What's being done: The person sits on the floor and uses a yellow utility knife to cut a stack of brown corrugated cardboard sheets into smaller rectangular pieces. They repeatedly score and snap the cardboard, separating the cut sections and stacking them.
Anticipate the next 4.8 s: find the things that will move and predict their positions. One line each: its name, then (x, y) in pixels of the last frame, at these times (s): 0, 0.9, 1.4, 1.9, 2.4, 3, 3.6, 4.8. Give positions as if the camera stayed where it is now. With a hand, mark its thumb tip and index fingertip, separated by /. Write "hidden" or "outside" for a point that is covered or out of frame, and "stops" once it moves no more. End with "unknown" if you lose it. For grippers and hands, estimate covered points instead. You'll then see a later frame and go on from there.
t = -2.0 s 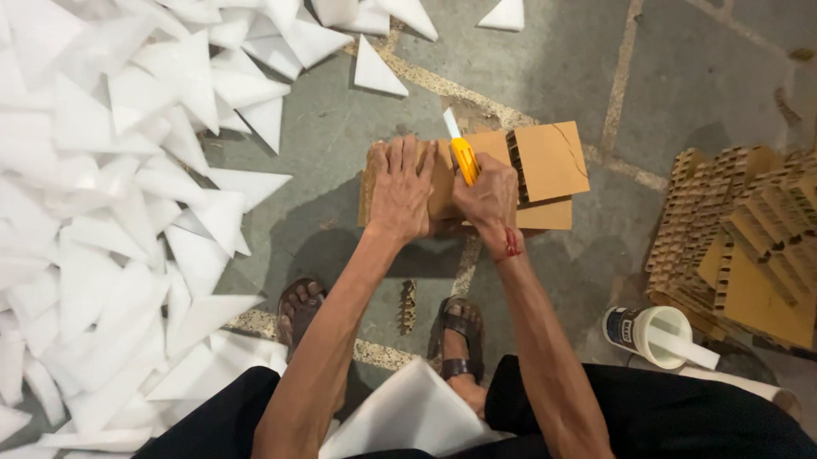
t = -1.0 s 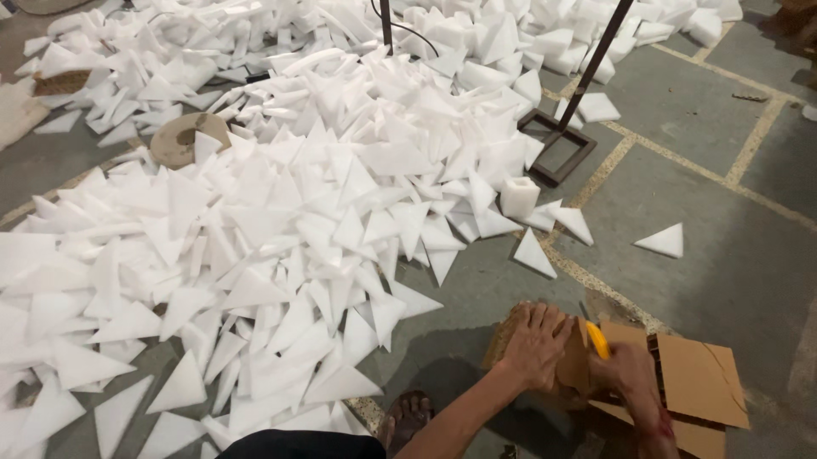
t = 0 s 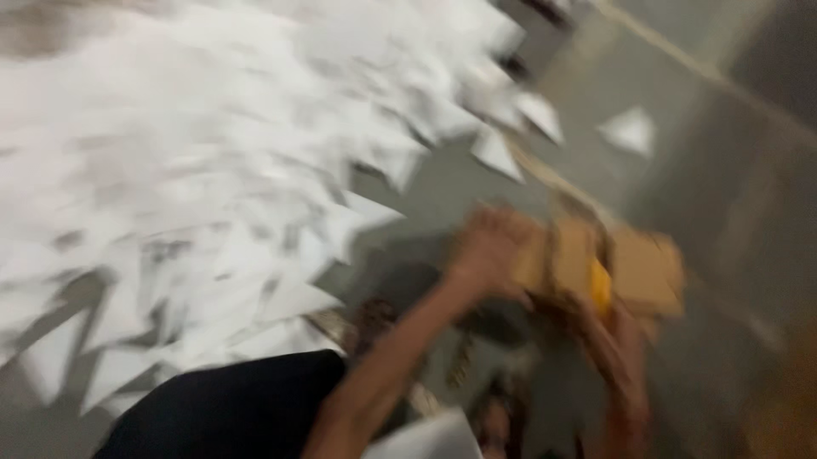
yellow utility knife: (600, 287) (572, 318) (566, 311) (637, 269) (621, 260) (621, 259) (621, 258) (577, 322)
grooved honeycomb cardboard piece: (574, 261) (588, 271) (588, 269) (585, 273) (584, 273) (584, 270) (585, 270) (593, 269)
left hand: (531, 294)/(527, 217) (547, 308)/(569, 239) (548, 310)/(570, 239) (563, 281)/(558, 261) (552, 259)/(550, 248) (555, 257)/(555, 245) (513, 305)/(521, 289) (551, 305)/(579, 236)
right hand: (585, 292)/(591, 268) (569, 333)/(585, 300) (560, 327)/(576, 300) (614, 277)/(621, 269) (599, 268)/(609, 257) (599, 267)/(608, 260) (601, 266)/(604, 262) (570, 339)/(589, 307)

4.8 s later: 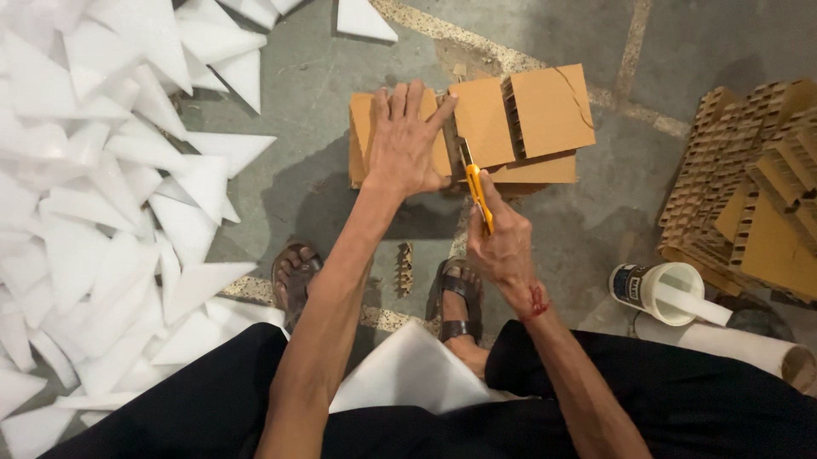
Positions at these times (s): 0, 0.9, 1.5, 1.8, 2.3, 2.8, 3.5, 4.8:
yellow utility knife: (477, 189) (475, 171) (484, 194) (480, 190) (501, 223) (486, 170) (486, 147) (496, 171)
left hand: (448, 180)/(452, 91) (447, 181)/(450, 91) (448, 182)/(451, 90) (449, 184)/(451, 92) (448, 188)/(448, 92) (442, 183)/(447, 98) (450, 166)/(442, 91) (452, 155)/(425, 111)
right hand: (476, 208)/(484, 168) (483, 191)/(474, 159) (491, 217)/(489, 178) (484, 212)/(485, 173) (501, 236)/(510, 200) (491, 191)/(491, 157) (502, 159)/(493, 137) (508, 187)/(507, 166)

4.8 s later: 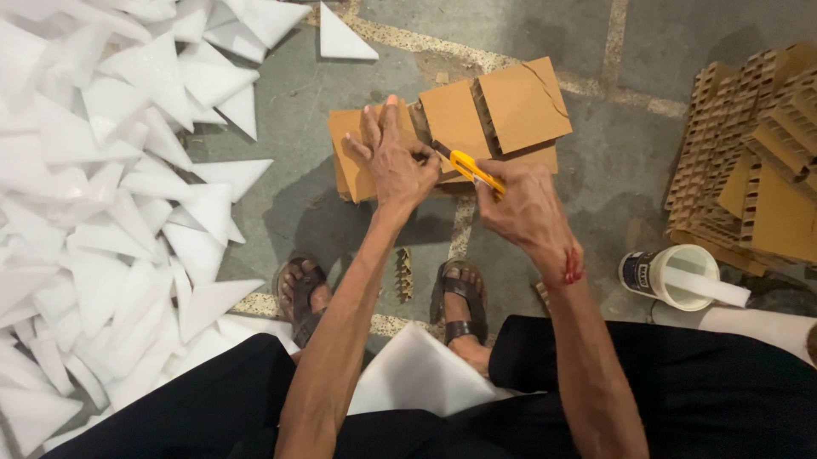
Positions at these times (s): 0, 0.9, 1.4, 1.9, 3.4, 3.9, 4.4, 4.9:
yellow utility knife: (468, 167) (460, 166) (456, 172) (464, 183) (453, 190) (539, 161) (478, 196) (467, 202)
grooved honeycomb cardboard piece: (452, 128) (456, 129) (458, 136) (458, 140) (451, 143) stops
left hand: (433, 155)/(404, 116) (435, 160)/(418, 139) (432, 164)/(411, 120) (431, 167)/(403, 108) (425, 168)/(395, 112) (429, 162)/(408, 127) (427, 185)/(423, 175) (432, 182)/(414, 135)
right hand: (481, 183)/(479, 162) (471, 181)/(472, 178) (467, 188)/(469, 183) (473, 201)/(473, 192) (458, 208)/(460, 201) (537, 182)/(537, 165) (486, 216)/(488, 186) (477, 228)/(478, 198)

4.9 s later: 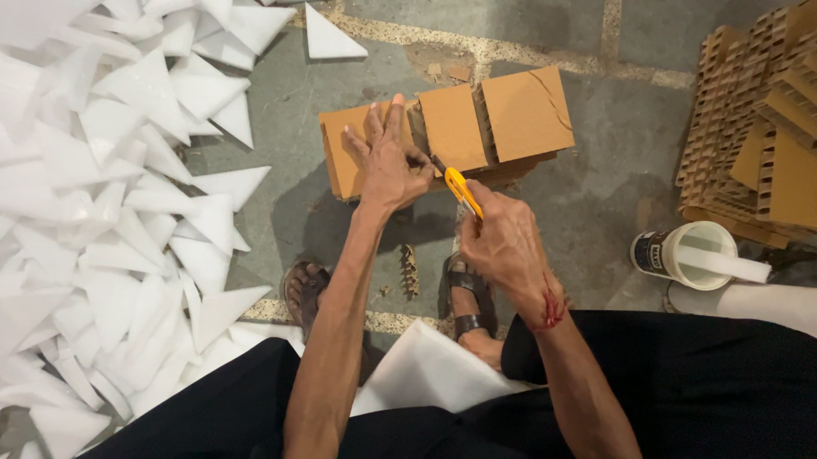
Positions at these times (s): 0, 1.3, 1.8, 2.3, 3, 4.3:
yellow utility knife: (458, 187) (451, 111) (422, 102) (426, 108) (597, 107) (612, 217)
grooved honeycomb cardboard piece: (449, 130) (447, 118) (441, 101) (448, 100) (454, 119) (584, 123)
left hand: (428, 169)/(407, 123) (400, 130)/(402, 101) (396, 124)/(401, 100) (408, 122)/(405, 89) (408, 141)/(324, 98) (416, 199)/(401, 93)
right hand: (470, 213)/(469, 183) (446, 143)/(457, 120) (417, 143)/(436, 100) (427, 149)/(442, 107) (559, 108)/(595, 119) (592, 198)/(589, 206)

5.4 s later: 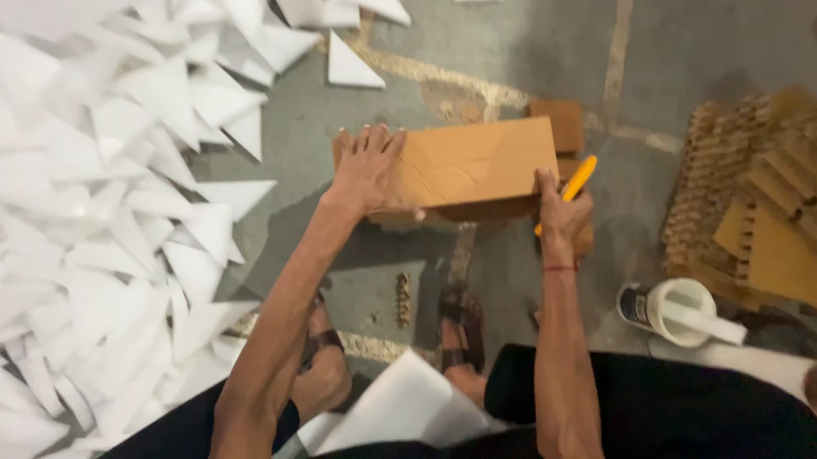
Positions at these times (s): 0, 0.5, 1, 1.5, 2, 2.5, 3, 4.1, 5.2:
yellow utility knife: (576, 182) (459, 180) (430, 178) stops
left hand: (415, 216)/(398, 133) (419, 223)/(398, 138) (397, 210)/(409, 153) (395, 214)/(409, 152) stops
right hand: (543, 178)/(557, 190) (456, 193)/(461, 166) (428, 189)/(432, 162) stops

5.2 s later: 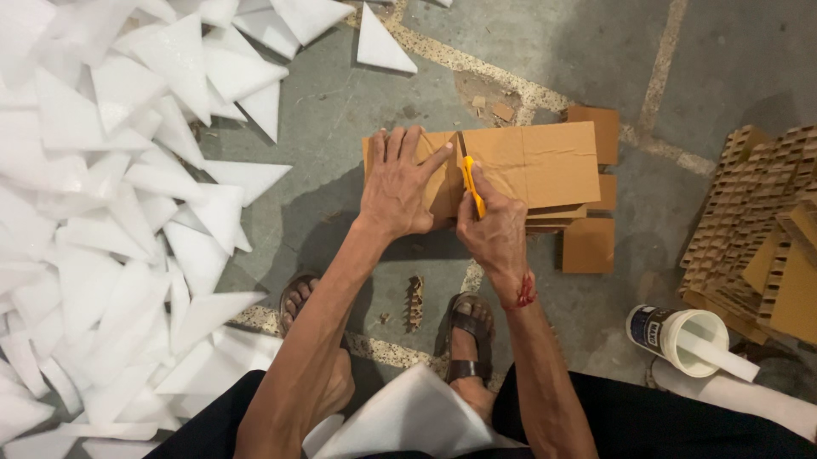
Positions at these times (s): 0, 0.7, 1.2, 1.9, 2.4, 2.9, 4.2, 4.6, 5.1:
yellow utility knife: (472, 180) (471, 170) (471, 155) (476, 167) (478, 183) (478, 208) (517, 246) (476, 168) (474, 161)
left hand: (422, 216)/(447, 148) (424, 203)/(449, 146) (427, 216)/(445, 144) (424, 188)/(443, 128) (426, 198)/(445, 129) (437, 211)/(443, 128) (447, 220)/(442, 129) (434, 213)/(448, 147) (419, 191)/(449, 146)
right hand: (469, 193)/(474, 162) (468, 184)/(473, 156) (468, 165)/(474, 138) (474, 177)/(478, 152) (475, 194)/(483, 165) (477, 219)/(483, 188) (516, 260)/(522, 223) (476, 180)/(485, 151) (470, 173)/(475, 145)

